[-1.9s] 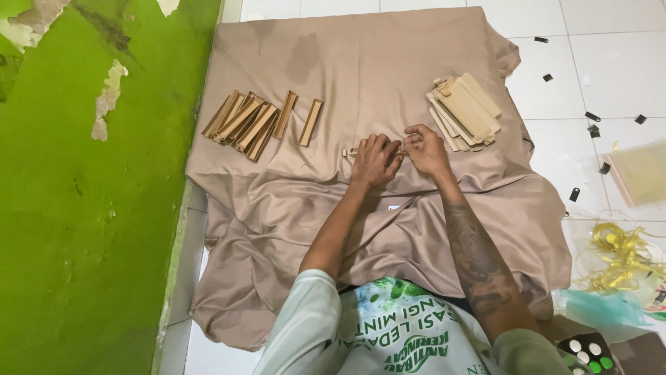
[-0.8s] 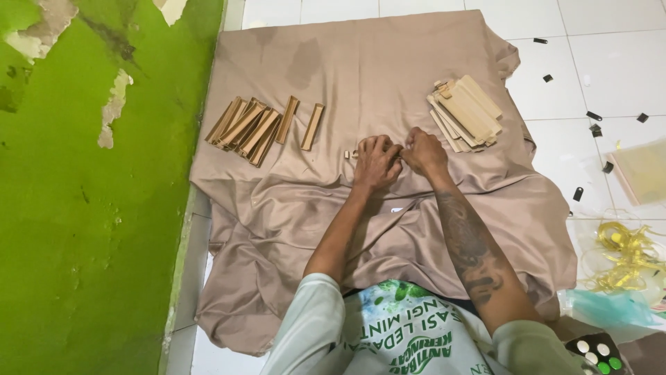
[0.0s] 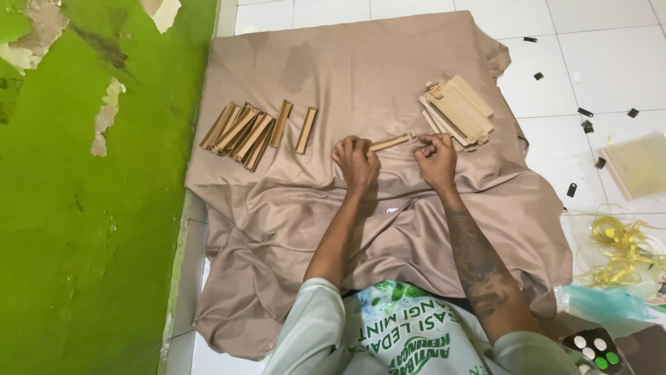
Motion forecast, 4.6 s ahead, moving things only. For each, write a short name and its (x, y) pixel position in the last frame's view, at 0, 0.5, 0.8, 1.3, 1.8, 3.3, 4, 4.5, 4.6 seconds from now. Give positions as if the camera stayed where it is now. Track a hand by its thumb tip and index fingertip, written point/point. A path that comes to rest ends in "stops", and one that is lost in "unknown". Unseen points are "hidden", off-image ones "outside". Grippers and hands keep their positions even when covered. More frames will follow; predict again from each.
narrow folded cardboard box: (383, 145) (379, 148) (376, 151) (378, 154) (374, 153) (384, 154) (381, 157) (321, 126) (303, 135)
left hand: (371, 156)/(369, 145) (378, 154)/(376, 145) (391, 157)/(385, 148) (392, 158)/(385, 150) (393, 159)/(389, 150) (387, 159)/(387, 152) (367, 160)/(368, 153) (313, 141)/(310, 136) (291, 143)/(283, 137)
right hand: (417, 151)/(419, 136) (411, 146)/(412, 140) (405, 154)/(402, 142) (404, 157)/(402, 150) (401, 158)/(398, 144) (397, 159)/(395, 150) (394, 162)/(392, 153) (398, 159)/(399, 155) (399, 159)/(400, 155)

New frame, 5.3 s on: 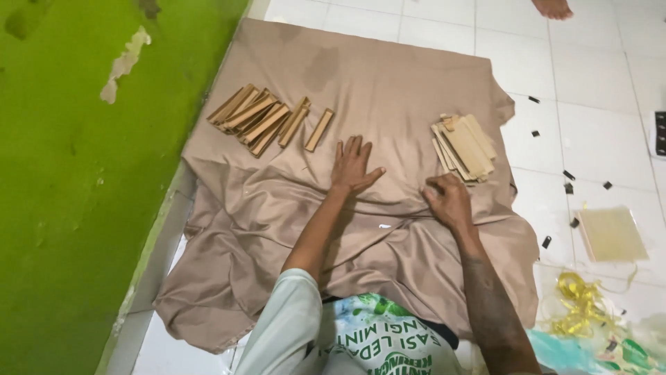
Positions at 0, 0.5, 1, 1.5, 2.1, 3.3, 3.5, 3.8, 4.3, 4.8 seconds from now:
creased cardboard box blank: (469, 146) (471, 135) (445, 128) (392, 159) stops
left hand: (386, 169)/(371, 144) (378, 171)/(366, 147) (378, 173)/(365, 137) (374, 177)/(363, 168) (372, 165)/(366, 166) (371, 164)/(364, 165) (371, 165)/(363, 168) stops
right hand: (424, 191)/(427, 180) (467, 158)/(477, 137) (448, 151)/(445, 146) (405, 172)/(402, 169) (408, 170)/(408, 168) (402, 172)/(406, 171) (401, 171)/(407, 172) (396, 170)/(406, 171) (400, 169)/(410, 172) (405, 172)/(408, 170)

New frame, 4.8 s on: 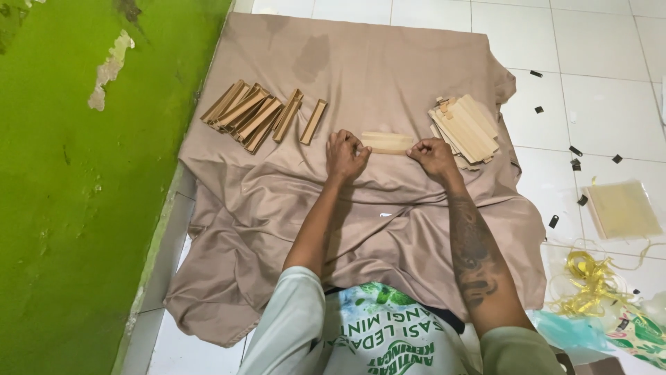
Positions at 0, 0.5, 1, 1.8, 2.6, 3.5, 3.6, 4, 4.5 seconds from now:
creased cardboard box blank: (388, 144) (388, 143) (386, 145) (386, 146) (387, 144) (391, 157) stops
left hand: (368, 150)/(359, 153) (368, 153)/(365, 147) (372, 155)/(368, 151) (374, 157)/(373, 153) (375, 154)/(355, 126) (372, 159)/(363, 156) (372, 160)/(365, 154) stops

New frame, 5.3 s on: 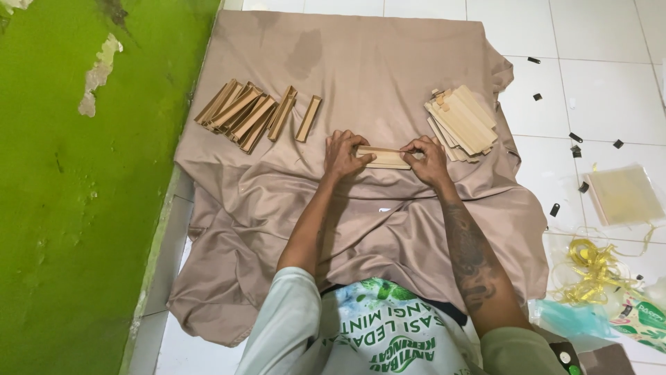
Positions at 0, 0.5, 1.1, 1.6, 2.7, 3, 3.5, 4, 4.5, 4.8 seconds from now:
left hand: (370, 157)/(366, 149) (370, 148)/(367, 149) (374, 155)/(369, 152) (375, 154)/(371, 152) (374, 156)/(374, 153) (373, 152)/(372, 152) (371, 151)/(367, 145) (370, 151)/(364, 147) (365, 142)/(362, 147) (361, 135)/(363, 145)
right hand: (402, 156)/(402, 151) (397, 160)/(402, 148) (394, 161)/(402, 152) (398, 156)/(401, 153) (388, 157)/(400, 156) (395, 157)/(400, 157) (402, 154)/(404, 155) (401, 157)/(404, 153) (404, 146)/(407, 148) (405, 144)/(408, 150)

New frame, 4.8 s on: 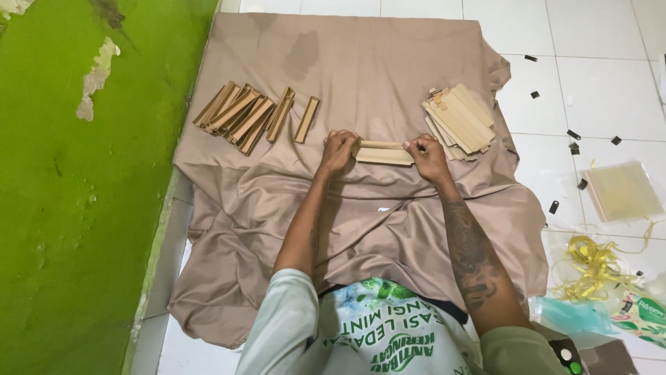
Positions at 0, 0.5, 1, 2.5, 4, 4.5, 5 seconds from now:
left hand: (358, 135)/(361, 145) (365, 157)/(362, 145) (362, 142)/(358, 135) (368, 157)/(367, 151) (363, 152)/(365, 145) stops
right hand: (402, 144)/(406, 149) (396, 158)/(403, 153) (387, 166)/(398, 144) (394, 154)/(398, 151) (391, 157)/(398, 153) (396, 154)/(397, 139) (397, 158)/(397, 150)

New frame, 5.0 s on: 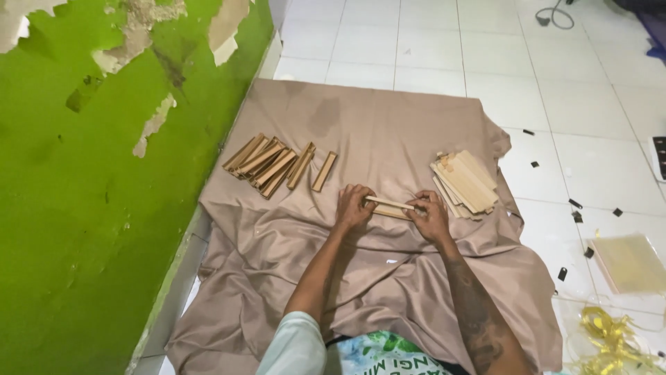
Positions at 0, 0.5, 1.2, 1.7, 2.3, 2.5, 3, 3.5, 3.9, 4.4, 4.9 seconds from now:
left hand: (375, 204)/(375, 199) (377, 208)/(375, 205) (380, 214)/(377, 203) (377, 206)/(375, 203) (382, 206)/(377, 199) (406, 210)/(401, 204) (401, 215)/(391, 205) (400, 212)/(393, 207) (400, 211)/(397, 205) stops

